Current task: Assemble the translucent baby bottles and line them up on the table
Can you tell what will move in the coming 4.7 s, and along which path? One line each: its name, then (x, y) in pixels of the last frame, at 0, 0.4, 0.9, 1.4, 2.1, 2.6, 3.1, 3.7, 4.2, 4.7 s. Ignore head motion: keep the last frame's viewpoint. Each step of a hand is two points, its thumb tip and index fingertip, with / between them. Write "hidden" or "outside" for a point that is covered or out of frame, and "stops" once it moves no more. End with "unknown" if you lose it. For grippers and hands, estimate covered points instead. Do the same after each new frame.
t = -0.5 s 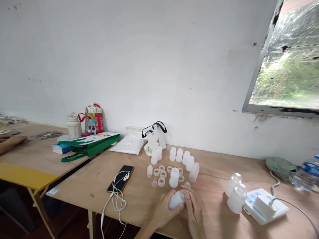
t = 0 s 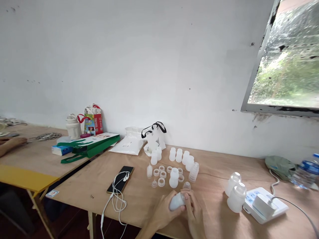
translucent baby bottle: (176, 202) (176, 202) (176, 201) (174, 196) (171, 194) (176, 198) (177, 202) (174, 202) (177, 200) (193, 196)
bottle collar with nipple: (184, 198) (183, 198) (183, 196) (175, 190) (172, 189) (182, 191) hidden hidden hidden hidden
clear dome cap: (187, 186) (187, 186) (187, 186) (187, 186) (187, 187) (187, 188) (185, 197) (178, 195) (180, 191) (196, 187)
left hand: (183, 207)/(179, 202) (182, 204)/(179, 201) (182, 204)/(180, 199) (180, 200)/(176, 191) (177, 198)/(172, 186) (177, 206)/(178, 193) (178, 209)/(181, 200) (183, 211)/(184, 189) (183, 213)/(184, 191) (185, 218)/(182, 208)
right hand: (186, 196)/(181, 196) (187, 197)/(181, 194) (186, 197)/(181, 192) (183, 197)/(180, 189) (187, 199)/(184, 189) (185, 197)/(183, 193) (182, 195)/(181, 194) (175, 194)/(174, 193) (174, 200)/(171, 191) unknown

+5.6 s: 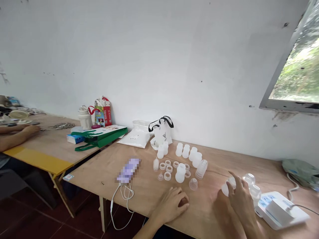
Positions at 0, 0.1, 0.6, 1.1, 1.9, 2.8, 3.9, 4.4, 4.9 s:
translucent baby bottle: (228, 188) (228, 186) (245, 210) (255, 215) hidden (249, 196) (249, 191) stops
clear dome cap: (232, 182) (233, 181) (250, 199) (261, 203) hidden (254, 187) (254, 183) stops
capped translucent baby bottle: (254, 195) (254, 195) (254, 195) (254, 195) (254, 195) (254, 195) (254, 195) (243, 197) (249, 202)
right hand: (228, 180)/(229, 173) (229, 180)/(230, 172) (237, 193)/(242, 192) (250, 197)/(258, 199) unknown

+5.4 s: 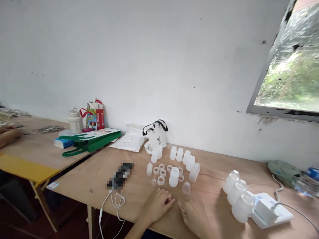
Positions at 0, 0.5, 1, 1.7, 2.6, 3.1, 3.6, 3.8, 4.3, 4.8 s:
clear silicone nipple: hidden hidden (150, 165) (150, 165) hidden hidden hidden (151, 166) (151, 176) (154, 180)
left hand: (173, 200)/(169, 207) (173, 199)/(170, 206) (174, 200)/(169, 206) (155, 183)/(157, 172) unknown
right hand: (188, 209)/(183, 212) (179, 203)/(180, 216) (180, 203)/(182, 215) (179, 202)/(176, 204) stops

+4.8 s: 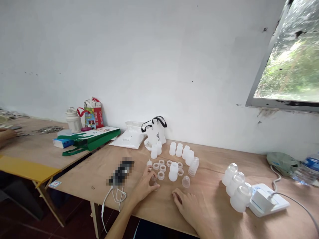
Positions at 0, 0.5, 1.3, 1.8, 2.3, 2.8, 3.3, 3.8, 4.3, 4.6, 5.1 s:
translucent screw ring: (161, 175) (161, 175) (161, 175) (161, 175) (161, 175) (162, 180) (169, 180) (168, 179) (172, 187) (175, 188) hidden
clear silicone nipple: (154, 177) (154, 177) (154, 177) (154, 177) (154, 177) (163, 182) (173, 188) (178, 183) (174, 187) (176, 188) hidden
clear silicone nipple: (153, 176) (154, 177) (147, 179) (139, 171) stops
left hand: (157, 186)/(156, 181) (158, 183)/(158, 175) (150, 185)/(148, 183) (139, 172)/(141, 170) unknown
right hand: (178, 195)/(175, 197) (178, 195)/(175, 198) (178, 195)/(174, 198) (178, 195)/(175, 197) (177, 195)/(174, 198) (177, 195)/(174, 198) (173, 193)/(175, 192) (180, 187)/(178, 190) (177, 191)/(172, 191) (176, 190)/(177, 189) (178, 194)/(179, 196)

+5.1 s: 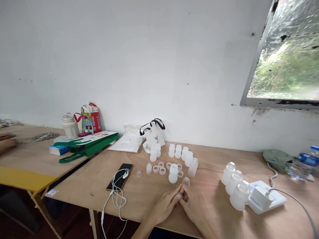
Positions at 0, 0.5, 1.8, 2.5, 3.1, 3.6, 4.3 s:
translucent baby bottle: (173, 173) (173, 173) (173, 173) (173, 173) (175, 174) (173, 184) (174, 190)
translucent screw ring: hidden hidden (177, 189) (178, 180) (182, 179) (187, 179) (182, 185)
clear silicone nipple: hidden hidden (177, 191) (181, 183) (184, 182) (188, 182) (185, 185)
left hand: (181, 196)/(185, 186) (181, 195)/(186, 199) (176, 189)/(176, 185) (166, 176)/(161, 163) (177, 182)/(174, 167) (176, 190)/(175, 177) (177, 197)/(177, 181)
right hand: (179, 196)/(180, 198) (179, 196)/(180, 201) (178, 191)/(177, 186) (181, 189)/(180, 176) (183, 186)/(182, 174) (188, 182)/(187, 176) (186, 187)/(182, 185)

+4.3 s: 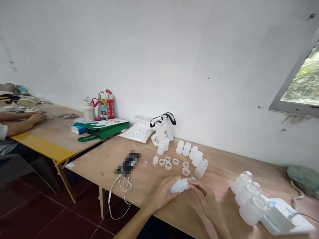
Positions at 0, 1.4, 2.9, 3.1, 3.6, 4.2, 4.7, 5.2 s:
translucent baby bottle: (178, 187) (180, 185) (179, 184) (179, 185) (179, 186) (178, 187) (184, 188) (192, 188)
translucent screw ring: (187, 184) (188, 185) (186, 181) (187, 183) (186, 186) (185, 186) (190, 185) (194, 181)
clear silicone nipple: (191, 184) (191, 186) (191, 180) (191, 182) (191, 186) (190, 186) (194, 184) (195, 176)
clear dome cap: (192, 180) (192, 180) (195, 184) (205, 180) (193, 185) (192, 187) (194, 184) (195, 177)
left hand: (181, 194)/(182, 178) (183, 192)/(183, 181) (180, 190)/(179, 178) (181, 191)/(180, 180) (181, 193)/(181, 184) (181, 194)/(180, 184) (183, 197)/(184, 184) (184, 207)/(187, 190)
right hand: (191, 186)/(187, 183) (194, 185)/(190, 190) (192, 185)/(193, 178) (202, 182)/(204, 174) (189, 187)/(191, 183) (187, 187)/(189, 183) (184, 187)/(185, 186) (187, 188)/(189, 182)

